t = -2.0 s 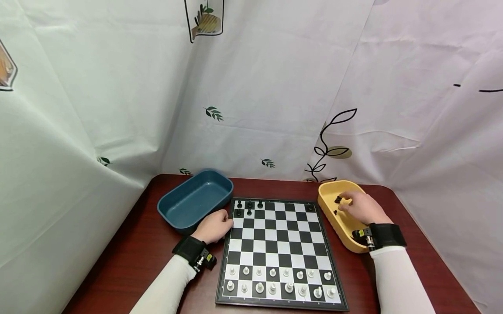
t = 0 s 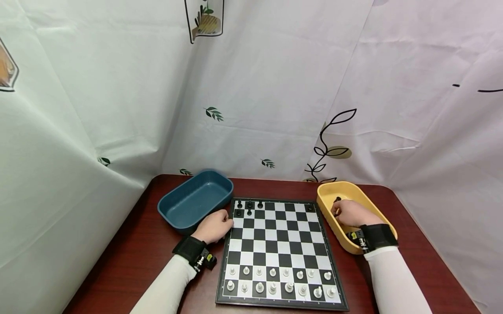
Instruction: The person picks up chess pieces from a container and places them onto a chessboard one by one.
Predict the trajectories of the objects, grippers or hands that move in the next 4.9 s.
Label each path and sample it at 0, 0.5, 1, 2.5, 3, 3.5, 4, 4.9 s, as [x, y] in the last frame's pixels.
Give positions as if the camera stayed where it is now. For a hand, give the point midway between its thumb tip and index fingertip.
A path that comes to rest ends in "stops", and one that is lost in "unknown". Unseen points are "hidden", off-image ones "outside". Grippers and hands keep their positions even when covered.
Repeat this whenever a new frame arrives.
black chess pawn: [336, 212] [337, 211] [340, 209] hidden hidden hidden hidden [260, 211]
right hand: [340, 220] [340, 220] [340, 217] [344, 198] [329, 192] [294, 200] [269, 212] [258, 214]

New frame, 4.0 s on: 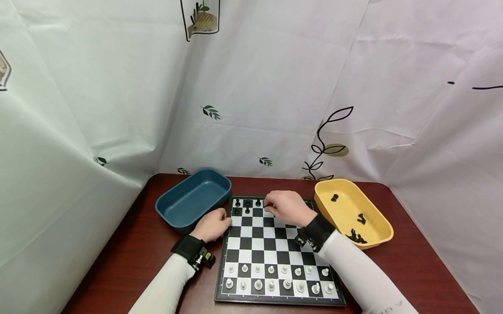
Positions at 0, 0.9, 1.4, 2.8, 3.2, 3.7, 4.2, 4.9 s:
right hand: [267, 210] [256, 212] [257, 213] [320, 190] [332, 188] [339, 191] [337, 196] [335, 206]

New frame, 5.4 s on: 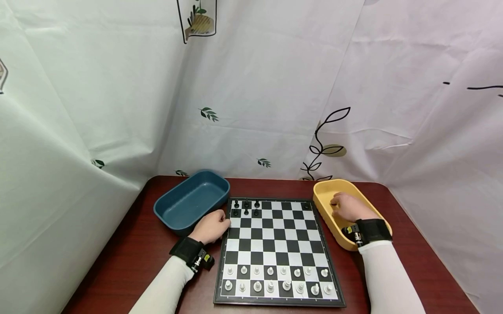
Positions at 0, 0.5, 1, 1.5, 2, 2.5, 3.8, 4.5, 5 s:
black chess knight: [336, 204] [337, 207] [337, 206] [339, 200] [336, 186] [321, 187] [300, 201] stops
right hand: [337, 211] [341, 214] [338, 214] [337, 204] [332, 187] [317, 187] [300, 201] stops

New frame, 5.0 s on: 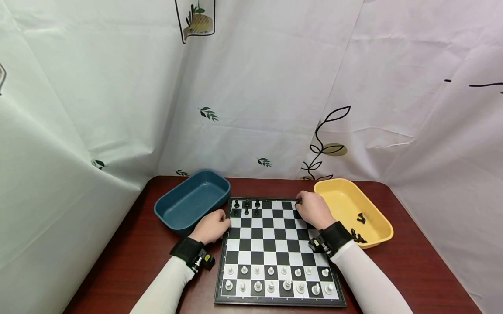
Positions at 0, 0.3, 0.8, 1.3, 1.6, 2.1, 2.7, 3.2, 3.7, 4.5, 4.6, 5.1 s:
right hand: [300, 203] [301, 203] [301, 203] [301, 202] [302, 201] [318, 187] [339, 184] [347, 195] [356, 211] [361, 217] [361, 217] [355, 218]

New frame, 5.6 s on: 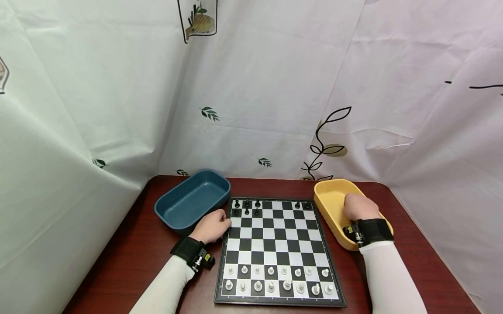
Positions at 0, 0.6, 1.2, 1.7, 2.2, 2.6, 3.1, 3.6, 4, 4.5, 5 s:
right hand: [354, 214] [358, 218] [355, 216] [353, 206] [339, 187] [322, 185] [294, 195] [276, 205] [269, 212] stops

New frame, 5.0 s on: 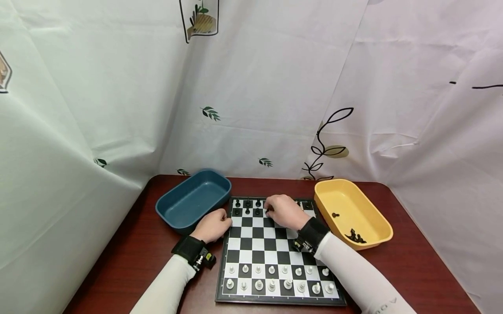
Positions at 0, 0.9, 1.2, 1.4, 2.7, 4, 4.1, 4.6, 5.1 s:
right hand: [267, 214] [285, 205] [301, 197] [315, 192] [339, 215] [339, 219] [340, 219] [341, 220] [339, 215]

